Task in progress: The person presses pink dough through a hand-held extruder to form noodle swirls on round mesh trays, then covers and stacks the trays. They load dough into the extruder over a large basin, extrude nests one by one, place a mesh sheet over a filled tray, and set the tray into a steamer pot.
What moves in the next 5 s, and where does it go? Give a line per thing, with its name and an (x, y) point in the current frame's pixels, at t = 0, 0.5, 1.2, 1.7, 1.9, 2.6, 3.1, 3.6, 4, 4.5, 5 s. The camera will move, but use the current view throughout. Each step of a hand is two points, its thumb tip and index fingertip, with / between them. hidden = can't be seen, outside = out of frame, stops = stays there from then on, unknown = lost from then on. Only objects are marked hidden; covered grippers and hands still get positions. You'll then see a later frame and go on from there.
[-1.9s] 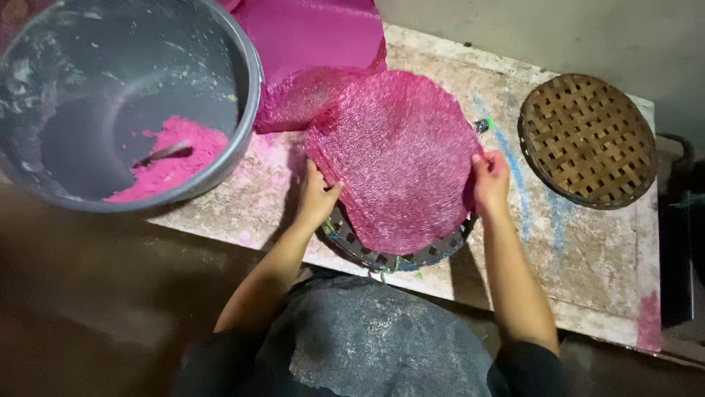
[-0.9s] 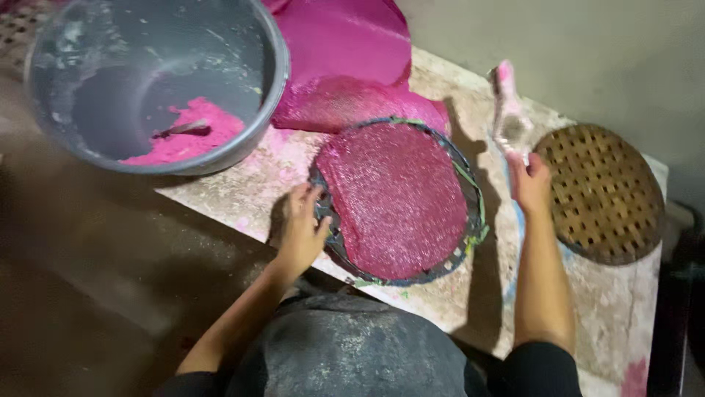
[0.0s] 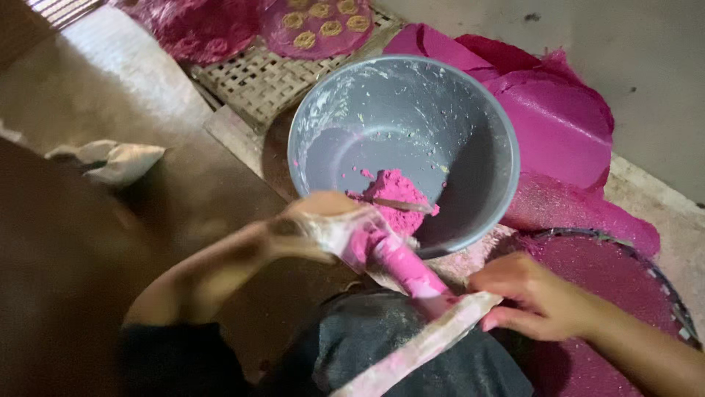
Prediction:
hand-held dough extruder: (397, 265) (387, 171) (328, 132) (329, 143) (328, 142) (313, 128) (315, 135) (310, 128) (308, 121) (343, 145) (299, 96)
flat wooden spatula: (394, 204) (387, 204) (377, 205) (398, 214) (398, 214) (398, 150) (401, 149) (404, 176) (407, 205) (406, 167) (325, 132)
left hand: (360, 243)/(378, 223) (372, 216)/(379, 208) (347, 162)/(338, 155) (345, 172)/(334, 160) (346, 171)/(334, 159) (340, 166)/(330, 154) (343, 173)/(333, 162) (343, 164)/(332, 153) (339, 157)/(325, 137) (367, 186)/(372, 153) (327, 134)/(312, 95)
right hand: (480, 326)/(481, 308) (464, 157)/(460, 116) (400, 205)/(386, 195) (447, 222)/(447, 216) (431, 190)/(424, 187) (416, 186)/(415, 183) (419, 196)/(426, 201) (399, 236)/(401, 237) (428, 216)/(419, 213) (396, 193)/(388, 179) (378, 178)/(362, 143)

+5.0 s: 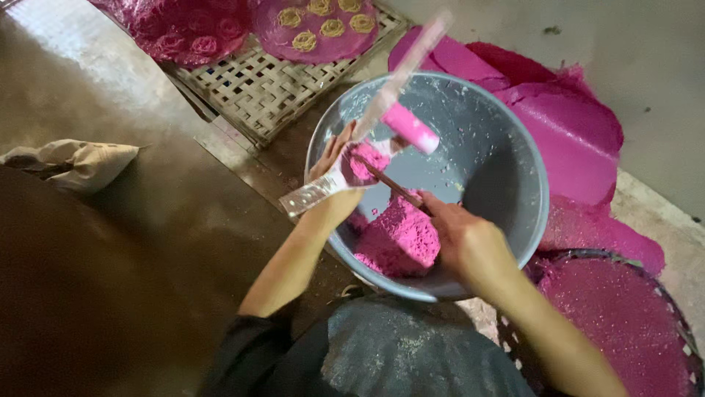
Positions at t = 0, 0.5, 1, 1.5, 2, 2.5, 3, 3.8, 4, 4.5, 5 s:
hand-held dough extruder: (369, 149) (364, 148) (368, 145) (355, 144) (481, 217) (413, 235) (530, 265) outside (617, 396) outside (621, 376)
flat wooden spatula: (394, 185) (430, 170) (425, 196) (451, 190) hidden hidden hidden (564, 327) stops
left hand: (369, 168)/(358, 131) (372, 166)/(366, 135) (366, 160)/(339, 111) (358, 169)/(352, 138) (434, 260)/(458, 245) (419, 250)/(430, 217) (518, 311)/(540, 240) (581, 304)/(592, 312) (564, 293)/(578, 309) (571, 293)/(583, 308) (575, 288)/(604, 316)
right hand: (436, 223)/(420, 188) (483, 214)/(463, 180) (444, 215)/(437, 203) (504, 215)/(496, 206) (589, 187)/(513, 139) (441, 258)/(444, 220) (610, 330)/(519, 310) outside outside outside outside

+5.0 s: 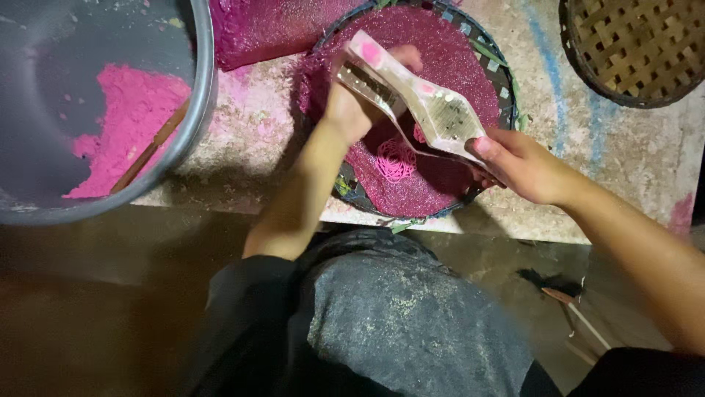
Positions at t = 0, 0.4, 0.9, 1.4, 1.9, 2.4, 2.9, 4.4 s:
hand-held dough extruder: (435, 121) (451, 105) (409, 92) (401, 72) (406, 60) (425, 50) (387, 25) outside
left hand: (359, 50)/(402, 64) (365, 151)/(368, 111) (269, 3)/(311, 28) outside/(309, 23) outside (348, 78)/(344, 57) outside (339, 14)/outside
right hand: (477, 140)/(469, 163) (495, 132)/(474, 143) (452, 105)/(449, 138) (439, 89)/(447, 108) (445, 70)/(450, 94) (464, 68)/(455, 83) (424, 40)/(430, 62) outside/(435, 18)

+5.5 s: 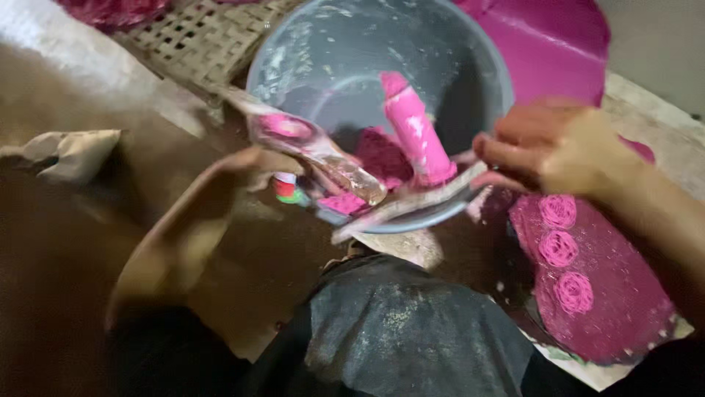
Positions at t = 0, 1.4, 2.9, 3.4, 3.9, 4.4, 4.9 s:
hand-held dough extruder: (369, 165) (302, 120) (314, 94) (295, 72) (298, 53) (341, 97) (287, 54)
flat wooden spatula: hidden (395, 164) (350, 104) (367, 74) (349, 84) (366, 112) (346, 141)
left hand: (315, 176)/(332, 170) (314, 143)/(300, 123) (312, 120)/(315, 77) (312, 102)/(292, 55) (297, 89)/(285, 46) (335, 119)/(323, 56) (291, 111)/(286, 93)
right hand: (474, 180)/(475, 149) (429, 171)/(421, 163) (437, 121)/(403, 96) (427, 110)/(399, 83) (379, 126)/(370, 101) (374, 119)/(366, 104) (374, 106)/(364, 49)

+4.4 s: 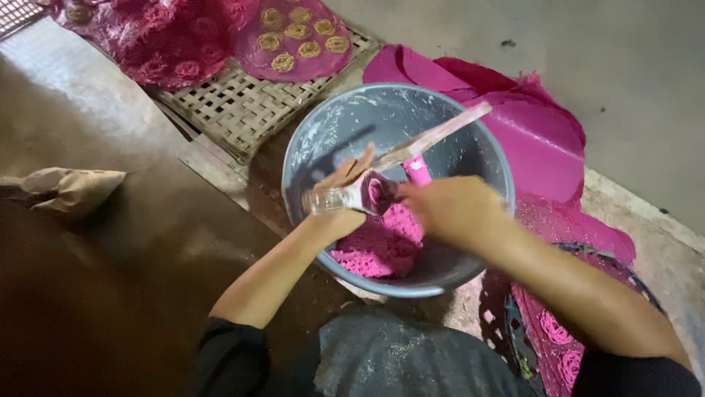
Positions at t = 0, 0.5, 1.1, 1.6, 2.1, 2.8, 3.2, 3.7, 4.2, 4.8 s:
round pink mesh sheet: (578, 325) (578, 325) (578, 325) (578, 325) (534, 325) (613, 377) stops
dark round woven tray: (578, 325) (578, 325) (578, 325) (578, 325) (530, 323) (596, 376) stops
hand-held dough extruder: (380, 182) (338, 144) (451, 289) (614, 331) outside outside outside outside outside outside
flat wooden spatula: (399, 195) (378, 218) stops
left hand: (372, 198)/(370, 150) (334, 187)/(332, 173) (440, 292)/(451, 269) (550, 324)/(562, 287) (458, 309)/(458, 275) (582, 357)/(613, 351) (523, 315)/(544, 323) (527, 304)/(545, 318) (522, 301)/(557, 326) (471, 320)/(486, 305)
right hand: (413, 205)/(405, 192) (416, 196)/(411, 154) (509, 325)/(524, 291) outside/(590, 342) outside outside outside outside outside outside

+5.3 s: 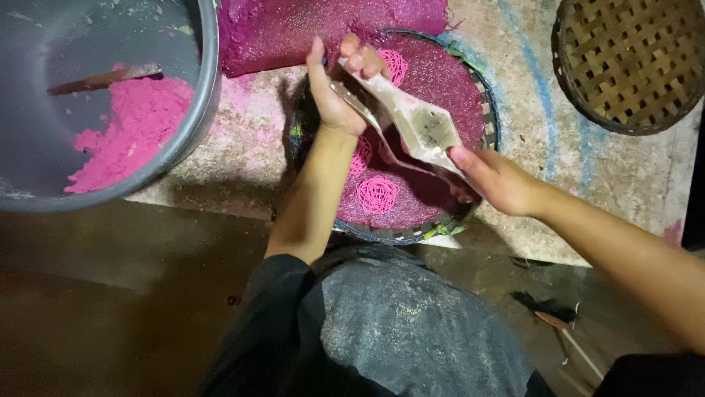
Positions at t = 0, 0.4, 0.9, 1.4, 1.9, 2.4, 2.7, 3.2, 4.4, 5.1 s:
hand-held dough extruder: (416, 130) (419, 117) (435, 102) (460, 97) (443, 71) (443, 67) (459, 53) (462, 48) (462, 151) (470, 152)
left hand: (317, 42)/(345, 60) (315, 28)/(343, 45) (355, 33)/(394, 37) (363, 81)/(383, 68) outside/(373, 6) outside/(374, 4) outside (393, 34)/(420, 56) (378, 72)/(404, 101) (424, 102)/(458, 119)
right hand: (459, 148)/(452, 182) (459, 137)/(457, 171) (475, 122)/(461, 148) (497, 123)/(476, 160) (477, 92)/(466, 118) (478, 83)/(468, 114) (498, 71)/(493, 94) (491, 74)/(487, 103) (494, 178)/(494, 184) (505, 178)/(510, 198)

